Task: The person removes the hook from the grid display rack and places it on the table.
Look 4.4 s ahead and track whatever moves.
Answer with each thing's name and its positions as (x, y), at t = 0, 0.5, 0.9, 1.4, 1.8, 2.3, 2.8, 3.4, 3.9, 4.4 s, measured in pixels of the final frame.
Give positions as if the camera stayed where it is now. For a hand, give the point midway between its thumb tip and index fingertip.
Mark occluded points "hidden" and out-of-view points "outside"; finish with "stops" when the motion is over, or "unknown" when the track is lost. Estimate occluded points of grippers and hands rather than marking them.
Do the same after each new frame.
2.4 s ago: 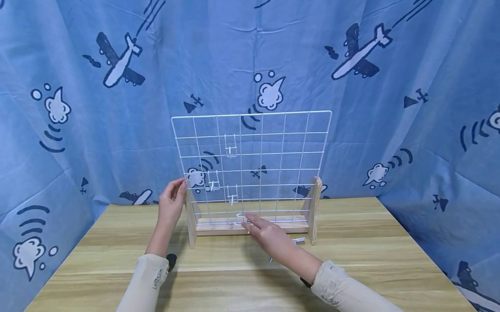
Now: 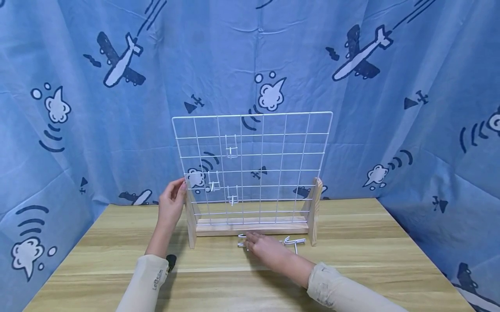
right hand: (258, 245) (253, 249) (253, 254) (252, 258) (251, 258) (250, 245) (247, 225) (244, 211) (241, 204) (240, 201)

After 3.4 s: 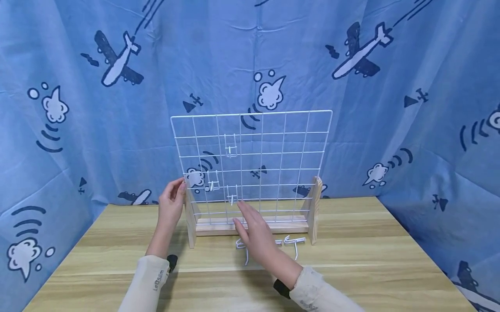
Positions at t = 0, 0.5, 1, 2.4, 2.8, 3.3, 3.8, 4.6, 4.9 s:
white metal hook: (232, 198) (232, 198) (232, 198) (233, 191) (232, 191) (230, 192) (228, 192) (239, 196) (245, 198)
right hand: (243, 211) (241, 204) (240, 200) (240, 196) (239, 196) (238, 198) (237, 198) (250, 202) (255, 203)

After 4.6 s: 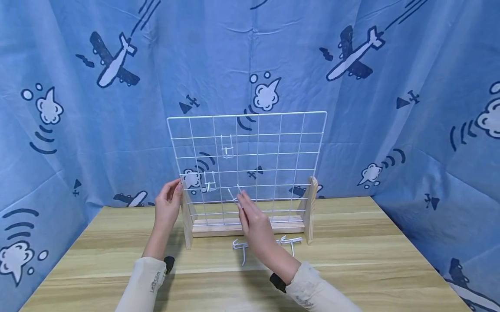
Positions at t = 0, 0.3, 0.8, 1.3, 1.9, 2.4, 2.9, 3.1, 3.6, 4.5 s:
white metal hook: (235, 196) (241, 198) (253, 204) (260, 210) (274, 220) (282, 232) (287, 240) (289, 246) (289, 254) (289, 257)
right hand: (246, 202) (252, 203) (265, 210) (274, 217) (288, 228) (296, 240) (300, 248) (303, 252) (300, 257) (307, 262)

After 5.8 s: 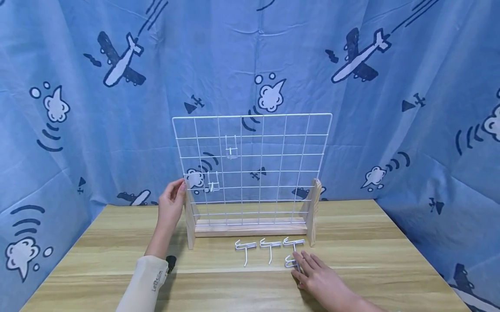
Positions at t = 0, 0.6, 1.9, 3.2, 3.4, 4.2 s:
white metal hook: (291, 262) (291, 263) hidden (299, 275) stops
right hand: (302, 277) (304, 279) (291, 271) (264, 213) (259, 208) (250, 187)

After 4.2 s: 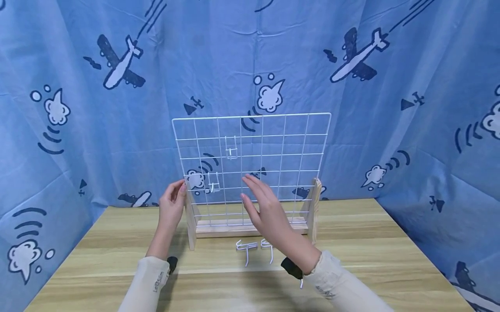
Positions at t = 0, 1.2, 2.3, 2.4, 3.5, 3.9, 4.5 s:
right hand: (250, 187) (240, 157) (236, 149) (236, 149) (237, 145) (239, 144) (246, 149)

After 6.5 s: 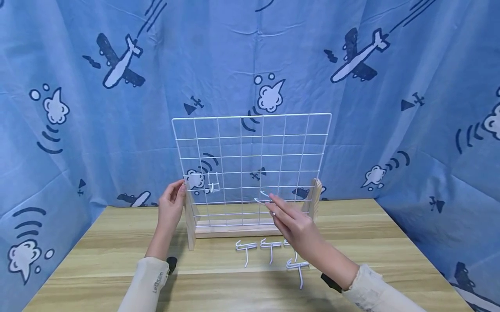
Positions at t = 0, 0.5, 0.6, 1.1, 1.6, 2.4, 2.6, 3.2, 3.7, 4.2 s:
white metal hook: (266, 199) (266, 216) (266, 219) (264, 235) (266, 249) (268, 258) (267, 258) stops
right hand: (278, 210) (279, 226) (278, 230) (278, 245) (279, 255) (282, 264) (282, 265) (277, 271) (278, 276) (277, 277)

